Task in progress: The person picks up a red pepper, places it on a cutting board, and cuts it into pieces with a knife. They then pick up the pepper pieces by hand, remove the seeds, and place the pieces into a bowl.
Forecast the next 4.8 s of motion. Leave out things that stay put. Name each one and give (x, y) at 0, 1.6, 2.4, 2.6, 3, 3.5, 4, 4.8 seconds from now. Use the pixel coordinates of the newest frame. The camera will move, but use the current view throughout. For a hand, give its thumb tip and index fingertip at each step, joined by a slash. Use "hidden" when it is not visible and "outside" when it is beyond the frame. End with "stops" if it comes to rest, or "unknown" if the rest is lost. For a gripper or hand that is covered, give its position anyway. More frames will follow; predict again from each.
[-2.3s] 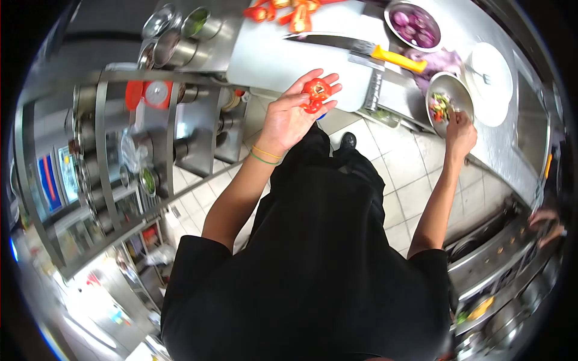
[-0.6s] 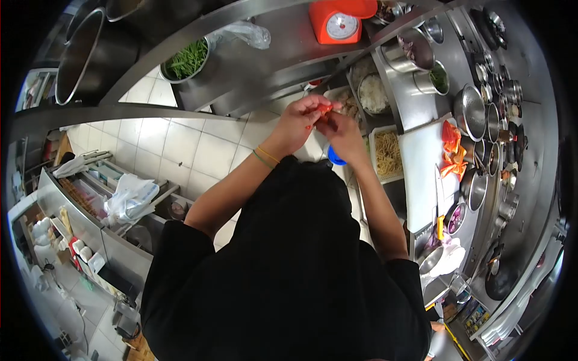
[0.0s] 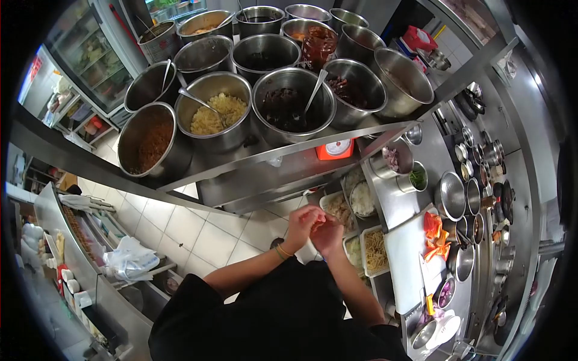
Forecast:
yellow-handled knife: (426, 289) (426, 289) (431, 298) (422, 319) (416, 327) (395, 333) (423, 289) (425, 286)
red pepper wedge: hidden hidden hidden hidden (428, 258) (432, 250) (436, 259) (435, 325)
left hand: (316, 209)/(322, 213) (287, 244)/(289, 242) (439, 250)/(442, 246) (437, 252)/(440, 248) (435, 254)/(443, 253) (436, 243)/(440, 244) (439, 251)/(441, 251) (441, 324)/(439, 324)
right hand: (328, 211)/(323, 211) (443, 234)/(441, 223) (432, 315)/(440, 306) (416, 338)/(423, 331) (411, 334)/(409, 331) (393, 338)/(390, 334) (411, 299)/(421, 299) (435, 330)/(437, 330)

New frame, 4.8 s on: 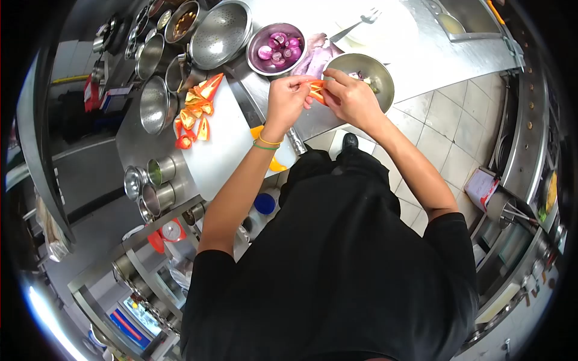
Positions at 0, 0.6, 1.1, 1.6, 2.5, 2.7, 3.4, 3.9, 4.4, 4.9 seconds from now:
red pepper wedge: (315, 90) (313, 83) (331, 89) (335, 85) (290, 92) (214, 147) (195, 163) stops
red pepper wedge: (210, 86) (210, 86) (210, 86) (210, 86) (210, 86) (210, 86) (209, 90) (257, 108) (329, 90) (325, 93)
left hand: (309, 82)/(316, 78) (299, 79)/(301, 71) (317, 81)/(319, 76) (322, 79)/(325, 73) (274, 98)/(273, 79) (203, 152)/(201, 145) (186, 179)/(174, 169) (245, 92)/(253, 86) (321, 78)/(327, 68) (309, 84)/(310, 72)
right hand: (327, 92)/(326, 88) (347, 83)/(355, 81) (357, 83)/(362, 86) (348, 87)/(350, 81) (352, 100)/(346, 82) (270, 118)/(265, 108) (203, 96)/(216, 89) (268, 115)/(254, 99) (342, 92)/(340, 88) (355, 88)/(352, 76)

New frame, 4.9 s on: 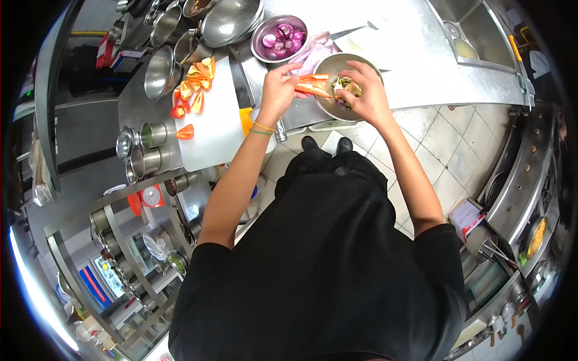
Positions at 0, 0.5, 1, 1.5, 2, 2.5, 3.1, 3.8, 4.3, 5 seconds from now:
red pepper wedge: (312, 86) (321, 86) (336, 76) (197, 141) (191, 149) stops
red-orange pepper wedge: hidden hidden hidden (192, 77) (200, 69) (255, 93) (329, 75) (339, 80) (280, 83) (198, 140)
left hand: (298, 75)/(303, 64) (304, 74)/(312, 60) (317, 87)/(321, 65) (187, 140)/(186, 135) (173, 148)/(170, 140) (256, 86)/(264, 80) (318, 72)/(323, 59) (325, 74)/(329, 59) (267, 87)/(268, 81) (174, 157)/(167, 150)
right hand: (343, 86)/(342, 73) (347, 67)/(351, 68) (345, 85)/(348, 73) (221, 97)/(220, 86) (206, 82)/(214, 78) (257, 96)/(261, 93) (359, 82)/(364, 88) (345, 87)/(345, 77) (345, 78)/(344, 70) (198, 113)/(202, 97)

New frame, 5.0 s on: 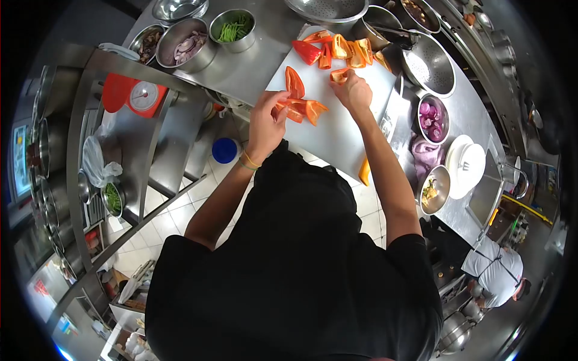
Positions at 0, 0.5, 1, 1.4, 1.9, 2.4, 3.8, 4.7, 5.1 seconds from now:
short orange-red pepper wedge: (340, 76) (391, 133) (434, 189) (430, 188) (433, 190) (443, 187) (439, 187) (343, 113) (343, 113)
left hand: (287, 104)/(290, 90) (397, 117)/(399, 118) (440, 181)/(438, 179) (438, 184)/(437, 181) (438, 183)/(438, 181) (444, 186)/(446, 185) (446, 192)/(449, 192) (310, 145)/(312, 133) (282, 147)/(285, 152)
right hand: (330, 81)/(346, 74) (400, 147)/(400, 133) (444, 190)/(446, 186) (442, 189)/(444, 183) (442, 191)/(443, 191) (443, 196)/(444, 194) (442, 192)/(440, 186) (355, 67)/(366, 55) (352, 61)/(369, 58)

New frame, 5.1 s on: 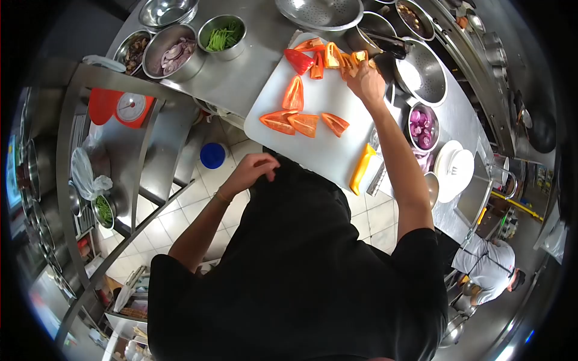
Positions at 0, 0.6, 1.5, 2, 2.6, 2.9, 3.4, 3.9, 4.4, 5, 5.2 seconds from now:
orange pepper wedge: (356, 61) (405, 159) (414, 185) (413, 179) (422, 182) (419, 181) (423, 182) (422, 180) (329, 107) stops
left hand: (274, 161)/(277, 166) (420, 158)/(419, 158) (429, 183)/(426, 184) (429, 180)/(427, 178) (435, 190)/(436, 187) (433, 183)/(434, 181) (435, 187)/(442, 182) (429, 184)/(434, 179) (332, 104)/(335, 95) (334, 45)/(334, 42) (340, 47)/(343, 47)
right hand: (344, 71)/(362, 68) (416, 176)/(422, 166) (432, 198)/(435, 190) (433, 194)/(435, 189) (431, 200)/(433, 199) (434, 198)/(434, 199) (429, 196)/(433, 190) (428, 192)/(428, 193) (414, 171)/(418, 163) (420, 192)/(420, 199) (421, 202)/(432, 199)

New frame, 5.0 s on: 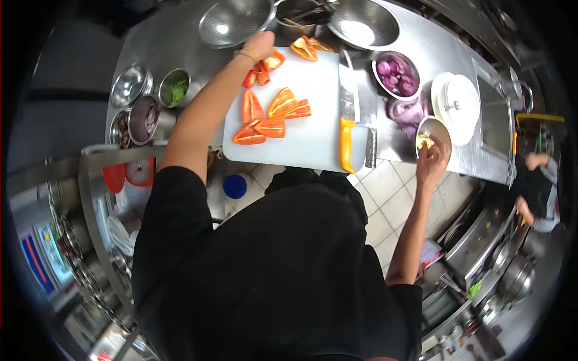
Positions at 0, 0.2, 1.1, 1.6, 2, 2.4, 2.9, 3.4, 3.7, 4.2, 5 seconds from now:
long orange pepper wedge: (273, 59) (276, 64) (439, 143) (440, 135) (442, 138) (437, 132) (428, 131) (280, 95) (279, 101) stops
small orange pepper wedge: (303, 49) (303, 49) (303, 49) (303, 49) (303, 49) (303, 49) (303, 49) (303, 49) (301, 46) (314, 78) (439, 138)
left hand: (268, 46)/(268, 43) (272, 45)/(276, 44) (440, 140)/(439, 138) (440, 133)/(441, 130) (446, 139)/(449, 136) (439, 130)/(439, 128) (437, 133)/(439, 130) (272, 104)/(269, 101) (253, 138)/(249, 130) (322, 103)/(303, 73) (434, 135)/(433, 132)
right hand: (420, 143)/(424, 150) (431, 153)/(442, 144) (445, 142)/(445, 139) (443, 141)/(444, 136) (442, 149)/(444, 146) (448, 144)/(449, 146) (434, 145)/(431, 131) (345, 80)/(345, 75) (303, 45)/(307, 45) (322, 80)/(320, 82) (448, 149)/(449, 144)

